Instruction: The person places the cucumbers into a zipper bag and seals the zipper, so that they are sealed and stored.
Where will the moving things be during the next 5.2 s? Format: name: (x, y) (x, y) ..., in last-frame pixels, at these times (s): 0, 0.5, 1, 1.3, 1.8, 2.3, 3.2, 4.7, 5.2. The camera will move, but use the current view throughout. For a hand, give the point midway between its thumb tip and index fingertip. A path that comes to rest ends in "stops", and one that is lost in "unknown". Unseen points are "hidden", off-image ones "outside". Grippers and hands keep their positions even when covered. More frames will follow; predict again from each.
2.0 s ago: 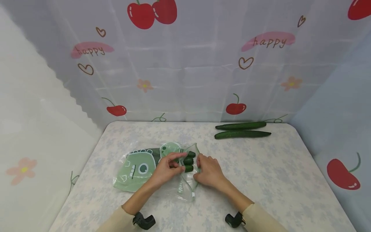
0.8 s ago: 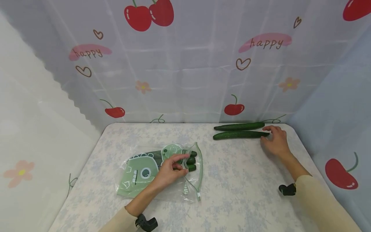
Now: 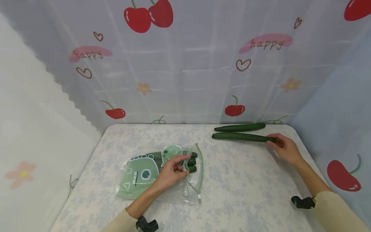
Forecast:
long green cucumber: (243, 137) (245, 143) (246, 153) (241, 163) (224, 172) (204, 173) (177, 175) (169, 178) (168, 178)
right hand: (268, 140) (273, 149) (279, 161) (274, 167) (258, 171) (236, 172) (207, 172) (201, 178) (201, 177)

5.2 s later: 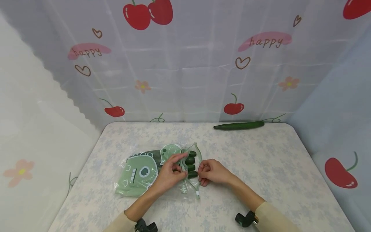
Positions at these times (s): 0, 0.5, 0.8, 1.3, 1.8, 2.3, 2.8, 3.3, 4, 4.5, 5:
long green cucumber: (239, 126) (239, 126) (239, 126) (239, 126) (241, 128) (245, 131) (240, 137) (238, 149) (220, 168) (199, 173) (187, 175)
right hand: (200, 175) (222, 157) (238, 140) (262, 121) (262, 126) (262, 133) (265, 140) (265, 152) (249, 166) (228, 169) (214, 171)

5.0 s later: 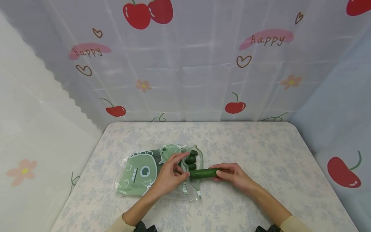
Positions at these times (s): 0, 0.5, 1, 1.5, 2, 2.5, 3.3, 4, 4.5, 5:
long green cucumber: (187, 175) (179, 179) (174, 180) (171, 181) (168, 181) hidden hidden hidden hidden hidden
left hand: (191, 163) (192, 163) (192, 164) (192, 164) (192, 164) (193, 164) (208, 165) (198, 168) (192, 199) (193, 203)
right hand: (215, 170) (205, 176) (202, 180) (200, 179) (200, 178) (206, 178) (220, 181) (215, 193) (201, 204) (202, 203)

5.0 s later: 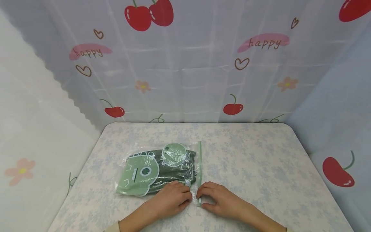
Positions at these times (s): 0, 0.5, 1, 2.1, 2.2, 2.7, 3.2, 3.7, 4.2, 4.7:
right hand: (200, 202) (199, 204) (200, 198) (203, 188) (204, 189) (200, 191) (201, 186) (202, 179) (202, 172) (202, 164)

